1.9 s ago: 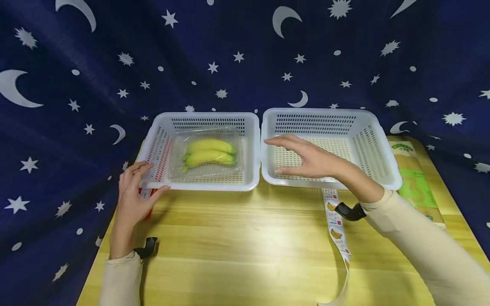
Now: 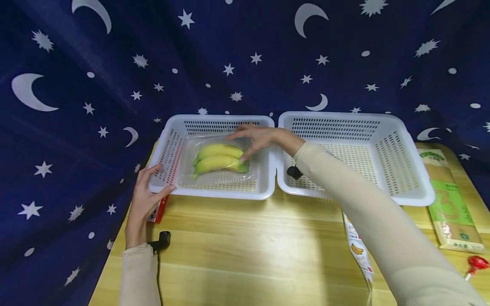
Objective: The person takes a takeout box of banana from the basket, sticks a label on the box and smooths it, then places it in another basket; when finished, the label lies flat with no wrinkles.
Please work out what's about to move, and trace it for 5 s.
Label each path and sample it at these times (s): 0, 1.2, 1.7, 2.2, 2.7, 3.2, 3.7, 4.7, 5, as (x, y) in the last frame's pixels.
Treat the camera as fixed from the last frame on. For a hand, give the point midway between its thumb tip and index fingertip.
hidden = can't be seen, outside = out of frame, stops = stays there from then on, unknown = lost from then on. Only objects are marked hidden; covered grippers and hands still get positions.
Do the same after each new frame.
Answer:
clear plastic takeout box of bananas: (219, 160) (216, 160) (217, 158) (226, 153) (248, 196) (274, 249) (274, 264) (279, 252) (279, 250)
right hand: (238, 149) (234, 145) (237, 138) (256, 127) (285, 162) (313, 217) (309, 235) (314, 225) (314, 224)

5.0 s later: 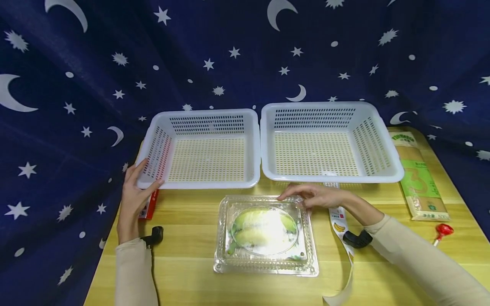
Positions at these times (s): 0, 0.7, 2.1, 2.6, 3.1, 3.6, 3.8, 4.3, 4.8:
white backing strip of banana labels: (341, 233) (341, 233) (347, 241) (340, 246) (338, 240) (335, 236) (335, 234) (345, 247) (324, 226)
banana label sticker: (340, 231) (340, 231) (340, 231) (338, 233) (337, 230) (335, 225) (336, 224) (340, 233) (319, 214)
left hand: (156, 171) (156, 172) (203, 190) (212, 192) (210, 193) (210, 193) (210, 193) (213, 195) (231, 205)
right hand: (297, 207) (301, 206) (346, 218) (344, 218) (343, 219) (344, 216) (343, 214) (342, 214) (330, 195)

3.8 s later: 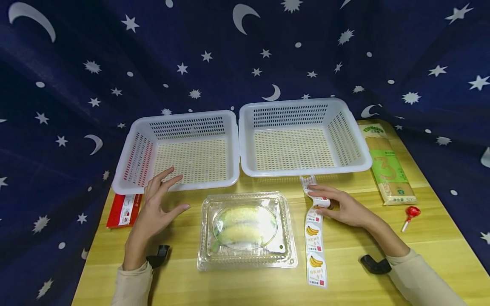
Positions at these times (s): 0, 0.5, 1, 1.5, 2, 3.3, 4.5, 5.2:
white backing strip of banana labels: (313, 224) (321, 236) (297, 216) (279, 205) (269, 206) (266, 208) (271, 210) (272, 209)
banana label sticker: (314, 215) (317, 223) (293, 206) (273, 195) (262, 195) (254, 190) (256, 194) (256, 195)
left hand: (189, 193) (192, 194) (208, 203) (232, 221) (241, 209) (247, 210) stops
right hand: (319, 205) (316, 205) (301, 186) (281, 174) (268, 170) (259, 182) stops

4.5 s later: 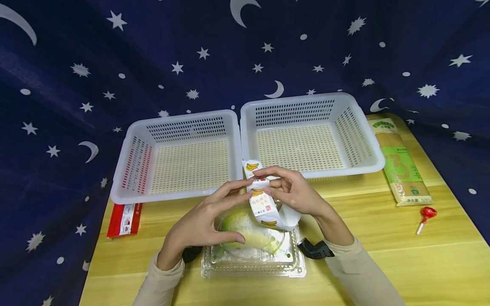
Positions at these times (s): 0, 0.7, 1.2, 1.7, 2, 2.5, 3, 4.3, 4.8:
white backing strip of banana labels: (279, 223) (280, 222) (281, 222) (279, 222) (279, 222) (278, 221) (271, 221) (342, 251) (359, 245)
banana label sticker: (261, 203) (261, 203) (259, 207) (258, 210) (256, 210) (253, 208) (239, 201) (249, 226) (250, 229)
left hand: (255, 218) (255, 220) (253, 220) (250, 228) (247, 229) (237, 229) (220, 225) (237, 243) (238, 240)
right hand: (265, 185) (265, 186) (264, 187) (263, 190) (263, 191) (264, 192) (266, 192) (335, 231) (342, 221)

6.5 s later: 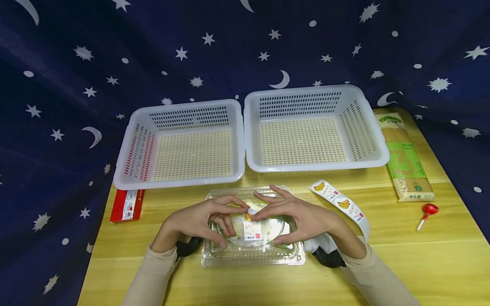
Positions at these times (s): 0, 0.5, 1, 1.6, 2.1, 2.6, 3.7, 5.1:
clear plastic takeout box of bananas: (253, 224) (253, 224) (253, 224) (253, 224) (253, 224) (253, 227) (255, 228) (256, 234)
left hand: (243, 230) (240, 233) (237, 231) (206, 224) (199, 212) (217, 214) (222, 215) (220, 224)
right hand: (269, 234) (268, 235) (269, 236) (310, 197) (376, 147) (381, 144) (371, 144) (370, 144)

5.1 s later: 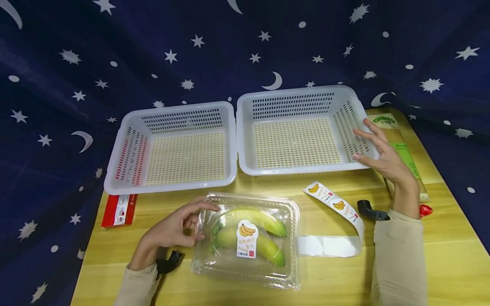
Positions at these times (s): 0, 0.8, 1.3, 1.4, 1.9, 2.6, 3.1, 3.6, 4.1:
clear plastic takeout box of bananas: (247, 239) (265, 181) (287, 125) (290, 120) (300, 134) (300, 137) stops
banana label sticker: (247, 239) (265, 179) (287, 121) (289, 116) (304, 127) (304, 130) stops
left hand: (212, 228) (221, 164) (251, 113) (255, 109) (276, 119) (282, 130) (280, 136) stops

